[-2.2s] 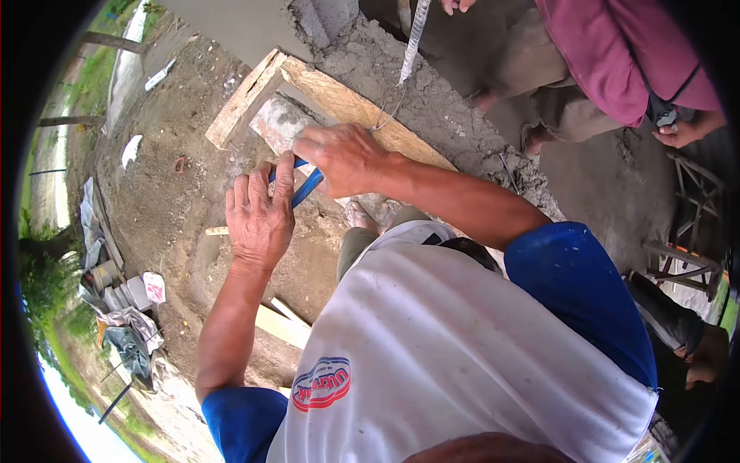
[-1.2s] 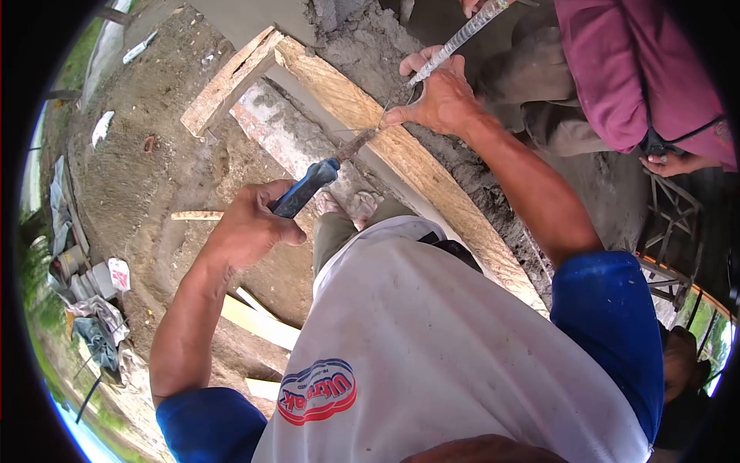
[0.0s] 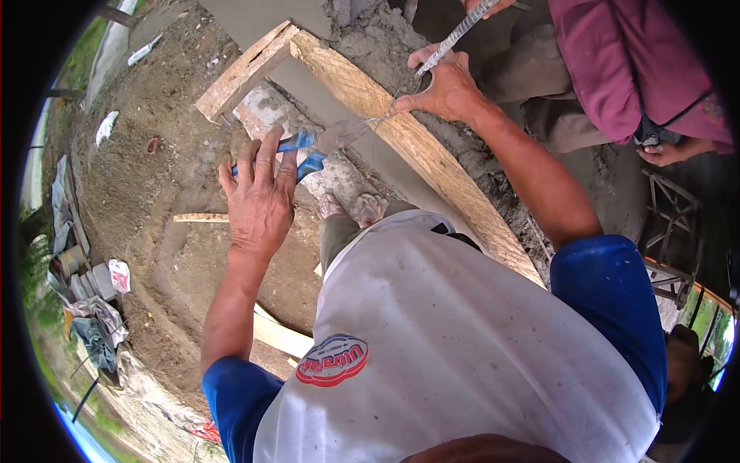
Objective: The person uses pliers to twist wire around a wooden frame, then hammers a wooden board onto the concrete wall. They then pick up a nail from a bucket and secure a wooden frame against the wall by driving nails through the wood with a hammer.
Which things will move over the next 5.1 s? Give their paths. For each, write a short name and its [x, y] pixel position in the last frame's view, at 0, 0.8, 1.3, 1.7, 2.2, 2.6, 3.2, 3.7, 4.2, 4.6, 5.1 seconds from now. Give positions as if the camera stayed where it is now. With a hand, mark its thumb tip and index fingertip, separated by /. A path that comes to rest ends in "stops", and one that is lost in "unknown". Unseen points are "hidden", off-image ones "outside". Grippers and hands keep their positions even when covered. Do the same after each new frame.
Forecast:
blue-handled pliers: [310, 148] [323, 128] [324, 117] [322, 125] [329, 148] [332, 133] [347, 146] [324, 196] [339, 156] [340, 155] [325, 133]
left hand: [288, 174]/[289, 152] [296, 140]/[297, 120] [296, 116]/[296, 99] [293, 130]/[294, 105] [306, 178]/[302, 173] [301, 163]/[299, 148] [340, 167]/[326, 186] [324, 234]/[322, 206] [335, 187]/[320, 166] [342, 190]/[329, 193] [328, 173]/[316, 163]

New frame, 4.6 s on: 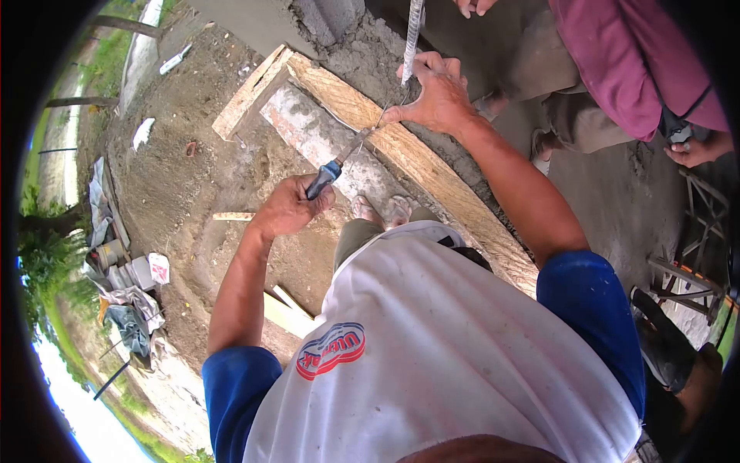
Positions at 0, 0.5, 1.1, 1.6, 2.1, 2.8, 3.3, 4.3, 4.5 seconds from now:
blue-handled pliers: [333, 169] [315, 151] [339, 152] [329, 159] [305, 118] [291, 185] [336, 153] [331, 208] [409, 179]
thin tie wire: [378, 123] [378, 126] [385, 109] [381, 114] [378, 120] stops
left hand: [335, 201]/[325, 203] [320, 186]/[308, 178] [305, 183]/[304, 153] [284, 197]/[286, 163] [305, 169]/[293, 133] [334, 188]/[309, 171] [337, 192]/[317, 174] [354, 235]/[346, 208] [403, 222]/[416, 188]
right hand: [389, 124]/[405, 69] [388, 123]/[407, 70] [397, 119]/[398, 81] [396, 119]/[399, 83] [395, 110]/[401, 74] [392, 114]/[396, 79] [392, 116]/[395, 80] [397, 192]/[446, 129] [538, 270]/[580, 263]

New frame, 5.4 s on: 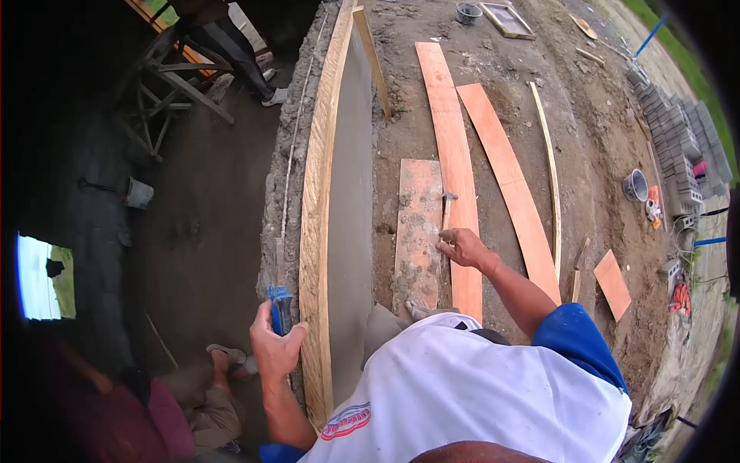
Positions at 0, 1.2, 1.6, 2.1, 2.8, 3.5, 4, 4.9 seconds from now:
blue-handled pliers: [280, 295] [412, 166] [427, 184] [472, 89] outside outside stops
wooden-handled claw hammer: [446, 216] [446, 216] [451, 209] [454, 90] [347, 21] [341, 14] [339, 10] [344, 19]
left hand: [297, 322]/[285, 310] [430, 150]/[423, 153] [443, 172]/[439, 177] [483, 96]/[478, 99] [359, 16]/[350, 22] [346, 9]/[337, 12] [348, 2]/[339, 6] [347, 15]/[338, 19]
right hand: [439, 248]/[442, 237] [449, 207]/[456, 211] [449, 193]/[449, 199] [479, 83]/[478, 92] outside [350, 3]/[362, 5] stops

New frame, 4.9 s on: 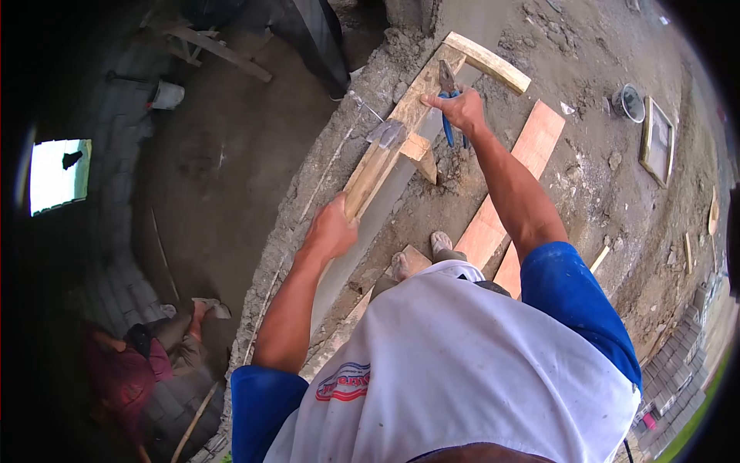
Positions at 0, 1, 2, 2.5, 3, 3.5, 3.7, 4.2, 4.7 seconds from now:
blue-handled pliers: [451, 100] [449, 96] [427, 115] [397, 100] [291, 200] [236, 243] stops
wooden-handled claw hammer: [364, 183] [321, 180] [299, 233] [301, 229] [257, 184] [234, 234] [243, 235] [256, 234] [255, 232]
left hand: [353, 218]/[344, 199] [326, 215]/[312, 200] [323, 246]/[313, 237] [323, 250]/[315, 238] [289, 229]/[288, 196] [252, 262]/[251, 244] [255, 263]/[256, 245] [266, 258]/[258, 247] [266, 255]/[258, 243]
right hand: [423, 99]/[447, 99] [430, 106]/[451, 103] [440, 118]/[406, 90] [417, 104]/[411, 95] [269, 215]/[280, 203] [390, 99]/[399, 78] [391, 98]/[397, 85] [391, 85]/[392, 80] [441, 137]/[448, 129]

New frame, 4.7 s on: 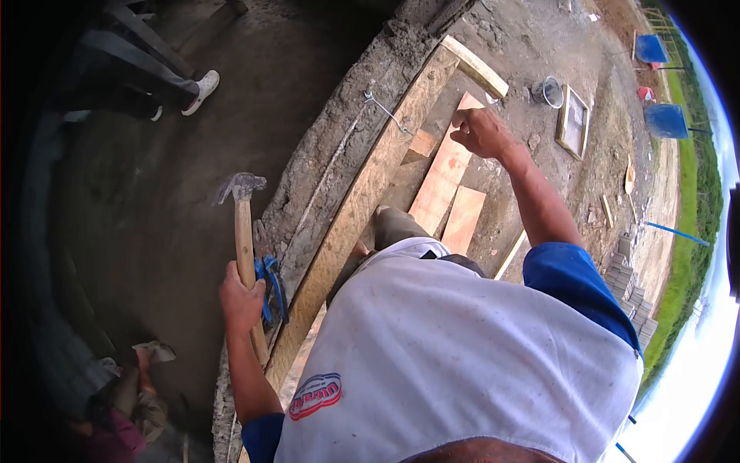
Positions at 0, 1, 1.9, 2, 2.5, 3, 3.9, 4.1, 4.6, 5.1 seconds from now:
blue-handled pliers: [268, 273] [481, 124] [377, 182] [379, 183] [392, 164] [385, 164] [372, 147] [382, 138] [383, 131] [382, 131]
wooden-handled claw hammer: [245, 255] [277, 271] [275, 291] stops
thin tie wire: [388, 115] [388, 115] hidden hidden hidden [377, 99] [376, 101] [380, 103] stops
left hand: [260, 281]/[245, 268] [290, 307]/[272, 296] [383, 210]/[371, 189] [386, 213]/[374, 192] [395, 199]/[385, 181] [388, 196]/[378, 178] [375, 167]/[377, 156] [380, 158]/[381, 153] [383, 160]/[363, 156] [374, 163]/[345, 143]
right hand: [456, 136]/[459, 128] [466, 110]/[450, 121] [371, 117]/[364, 98] [372, 114]/[367, 99] [377, 103]/[380, 98] [386, 110]/[383, 99] [386, 114]/[383, 106] [392, 115]/[386, 106] stops

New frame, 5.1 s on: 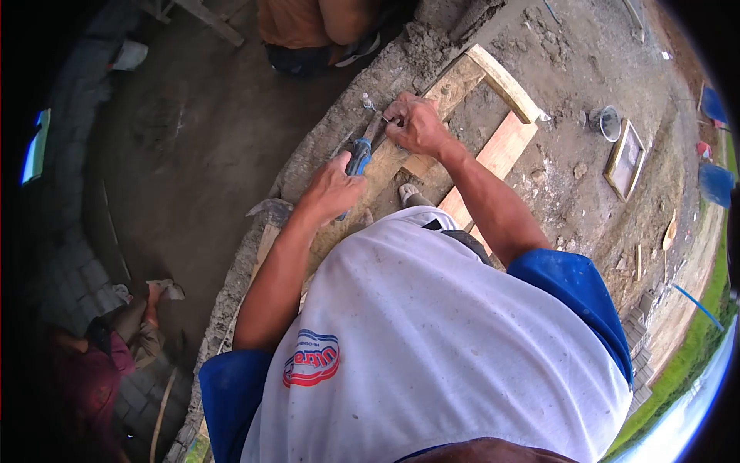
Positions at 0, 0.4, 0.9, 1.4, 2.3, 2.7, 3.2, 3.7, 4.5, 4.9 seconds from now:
blue-handled pliers: [361, 153] [312, 151] [355, 57] [271, 71] [377, 164] [371, 177] [383, 198] [367, 174] [383, 206] [380, 206]
left hand: [354, 181]/[338, 153] [292, 179]/[295, 149] [337, 39]/[338, 41] [245, 115]/[246, 108] [392, 189]/[389, 185] [390, 200]/[382, 193] [397, 209]/[401, 203] [378, 212]/[371, 197] [392, 207]/[388, 197] [392, 210]/[389, 203]
right hand: [392, 127]/[390, 120] [390, 129]/[389, 120] [384, 94]/[382, 73] [391, 106]/[385, 103] [398, 112]/[392, 102] [351, 165]/[365, 167] [360, 175]/[375, 171] [380, 112]/[370, 92] [354, 185]/[356, 175] [357, 175]/[365, 167]

